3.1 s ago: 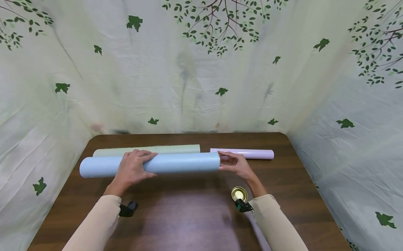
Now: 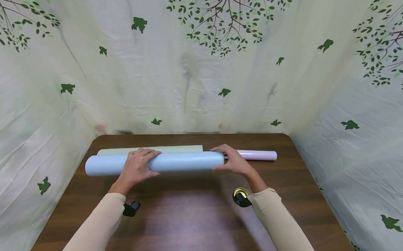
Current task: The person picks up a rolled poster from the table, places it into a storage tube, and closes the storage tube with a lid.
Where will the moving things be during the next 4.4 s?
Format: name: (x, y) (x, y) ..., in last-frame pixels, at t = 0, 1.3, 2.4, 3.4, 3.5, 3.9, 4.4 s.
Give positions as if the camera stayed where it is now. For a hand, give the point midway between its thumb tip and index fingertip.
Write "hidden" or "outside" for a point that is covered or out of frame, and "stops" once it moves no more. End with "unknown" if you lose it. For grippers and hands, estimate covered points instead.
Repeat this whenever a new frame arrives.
light blue storage tube: (155, 163) (149, 164) (147, 172) (148, 178) (148, 179) (147, 179) (148, 182)
left hand: (155, 163) (152, 164) (149, 172) (149, 178) stops
right hand: (206, 160) (190, 162) (185, 170) (182, 176) stops

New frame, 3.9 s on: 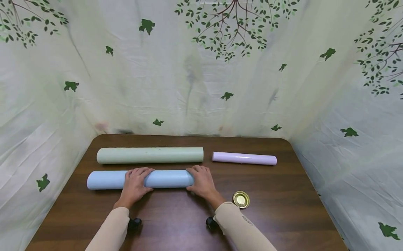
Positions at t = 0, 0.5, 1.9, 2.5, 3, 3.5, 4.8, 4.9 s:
left hand: (148, 180) (151, 181) (147, 152) (144, 152) (144, 153) stops
right hand: (181, 178) (182, 180) (228, 161) (246, 159) stops

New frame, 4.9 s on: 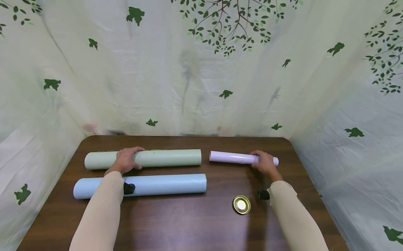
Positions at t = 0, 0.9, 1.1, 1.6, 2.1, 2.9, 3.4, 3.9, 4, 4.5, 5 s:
rolled lavender poster: (244, 159) (247, 156) (248, 156) (251, 157) (251, 157) (252, 155) (249, 159) (247, 161) (247, 162) (243, 163) (237, 165)
right hand: (246, 160) (249, 157) (250, 157) (253, 157) (253, 157) (254, 157) (253, 160) (251, 162) (250, 162) (246, 164) (240, 165)

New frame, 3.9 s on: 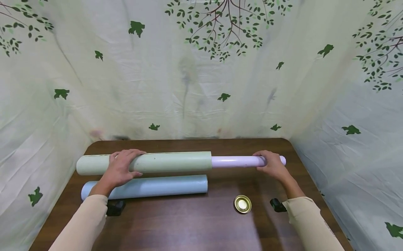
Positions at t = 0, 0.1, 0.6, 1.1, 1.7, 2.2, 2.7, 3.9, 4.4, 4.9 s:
pale green storage tube: (144, 162) (145, 163) (146, 163) (148, 164) (149, 165) (150, 166) stops
rolled lavender poster: (246, 161) (245, 161) (241, 162) (235, 164) (230, 165) (226, 164) (221, 165) stops
left hand: (138, 163) (138, 164) (140, 164) (142, 165) (143, 166) stops
right hand: (249, 162) (249, 162) (245, 164) (239, 165) (233, 165) (229, 165) (224, 165) (217, 166) (213, 166) (213, 167)

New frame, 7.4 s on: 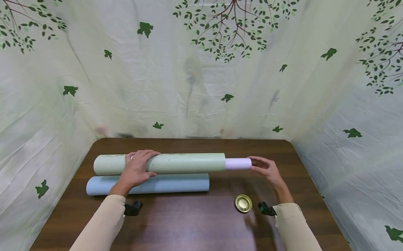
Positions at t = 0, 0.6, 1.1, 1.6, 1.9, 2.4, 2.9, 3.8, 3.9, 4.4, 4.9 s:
right hand: (243, 163) (237, 165) (232, 165) (227, 164) (225, 165) (223, 165) (221, 166) (231, 181) (233, 185) (237, 198) (236, 203)

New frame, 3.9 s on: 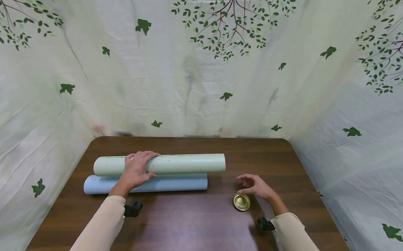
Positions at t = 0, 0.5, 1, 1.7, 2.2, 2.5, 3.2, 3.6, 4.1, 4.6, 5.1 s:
round gold metal lid: (241, 202) (241, 202) (242, 201) (242, 199) (243, 194) (243, 192) (242, 186) (240, 179) (235, 167) (232, 164) (230, 162)
right hand: (232, 185) (235, 197) (235, 202) (235, 201) (236, 196) (235, 193) (233, 188) (231, 179) (229, 167) (226, 164) (224, 162)

